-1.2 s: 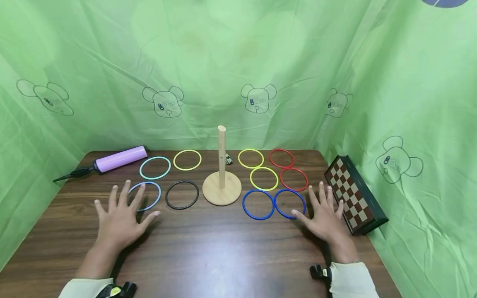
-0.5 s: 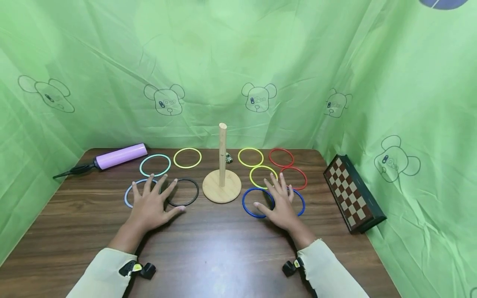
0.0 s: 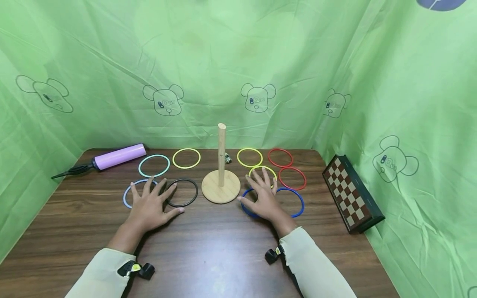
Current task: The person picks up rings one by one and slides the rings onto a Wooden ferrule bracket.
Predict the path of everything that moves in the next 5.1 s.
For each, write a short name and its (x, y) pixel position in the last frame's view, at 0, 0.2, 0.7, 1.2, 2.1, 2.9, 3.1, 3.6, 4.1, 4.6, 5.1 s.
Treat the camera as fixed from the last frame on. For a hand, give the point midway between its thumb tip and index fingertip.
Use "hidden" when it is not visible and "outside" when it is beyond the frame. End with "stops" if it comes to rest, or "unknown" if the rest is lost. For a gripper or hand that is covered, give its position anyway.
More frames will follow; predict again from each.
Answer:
black ring: (181, 193) (181, 193) (181, 193) (181, 193) (178, 184) (181, 152) (182, 146) (191, 133) (211, 133) (217, 160) (219, 176)
left hand: (177, 197) (177, 197) (176, 196) (179, 197) (175, 186) (176, 156) (178, 149) (187, 139) (206, 137) (214, 161) (216, 177)

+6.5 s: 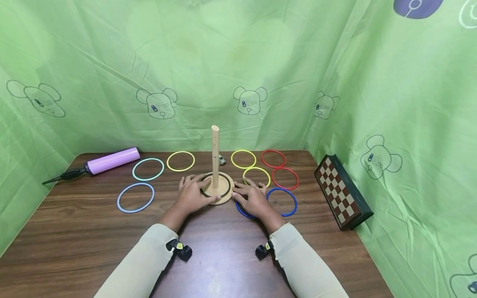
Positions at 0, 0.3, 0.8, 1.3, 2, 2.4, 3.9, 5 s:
left hand: (213, 188) (213, 189) (213, 190) (208, 187) (188, 168) (183, 164) (184, 162) (184, 160)

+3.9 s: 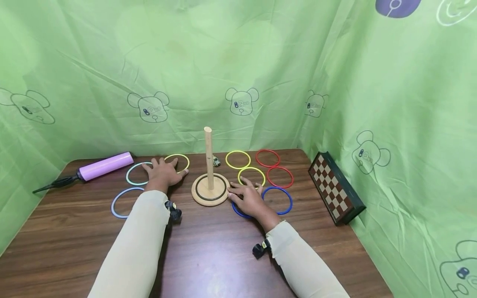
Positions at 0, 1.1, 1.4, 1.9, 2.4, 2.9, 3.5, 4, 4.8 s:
pale yellow ring: (176, 164) (178, 163) (178, 164) (176, 159) (173, 137) (182, 125) (200, 146) (203, 161) (208, 176)
left hand: (179, 164) (178, 163) (177, 164) (176, 159) (171, 138) (181, 127) (198, 149) (201, 164) (204, 179)

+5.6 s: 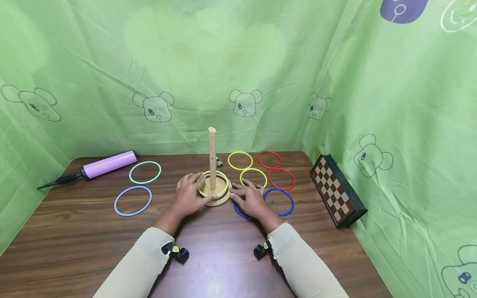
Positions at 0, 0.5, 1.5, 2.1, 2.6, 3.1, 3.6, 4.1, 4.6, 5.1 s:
mint green ring: (145, 172) (145, 172) (145, 172) (145, 172) (145, 172) (145, 172) (145, 172) (145, 172) (155, 172) (166, 171)
left hand: (208, 187) (209, 189) (209, 189) (184, 180) (167, 171) (155, 170) (151, 171) (148, 172) (158, 170) (168, 170)

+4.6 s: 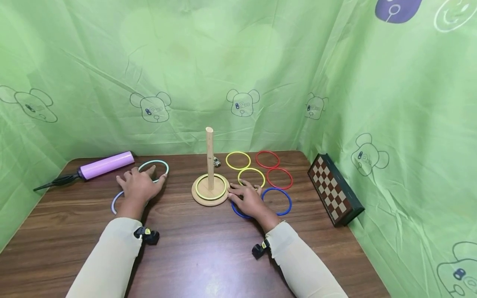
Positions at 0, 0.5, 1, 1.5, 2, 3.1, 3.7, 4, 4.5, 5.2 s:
mint green ring: (153, 172) (163, 171) (165, 166) (167, 152) (184, 135) (204, 160) (211, 178) (212, 182) stops
left hand: (156, 171) (166, 170) (167, 166) (169, 153) (183, 133) (201, 160) (207, 179) (208, 183) (207, 186) (206, 187)

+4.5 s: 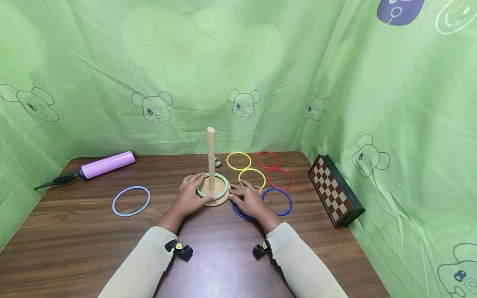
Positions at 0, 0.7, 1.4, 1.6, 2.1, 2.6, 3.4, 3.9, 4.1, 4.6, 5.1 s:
light blue ring: (131, 201) (131, 201) (131, 201) (131, 201) (131, 201) (132, 201) (133, 200) (143, 192) (146, 190) (149, 177) (154, 157)
left hand: (207, 186) (207, 187) (186, 187) (174, 189) (137, 191) (134, 198) (134, 197) (144, 190) (147, 187) (151, 176) (157, 156)

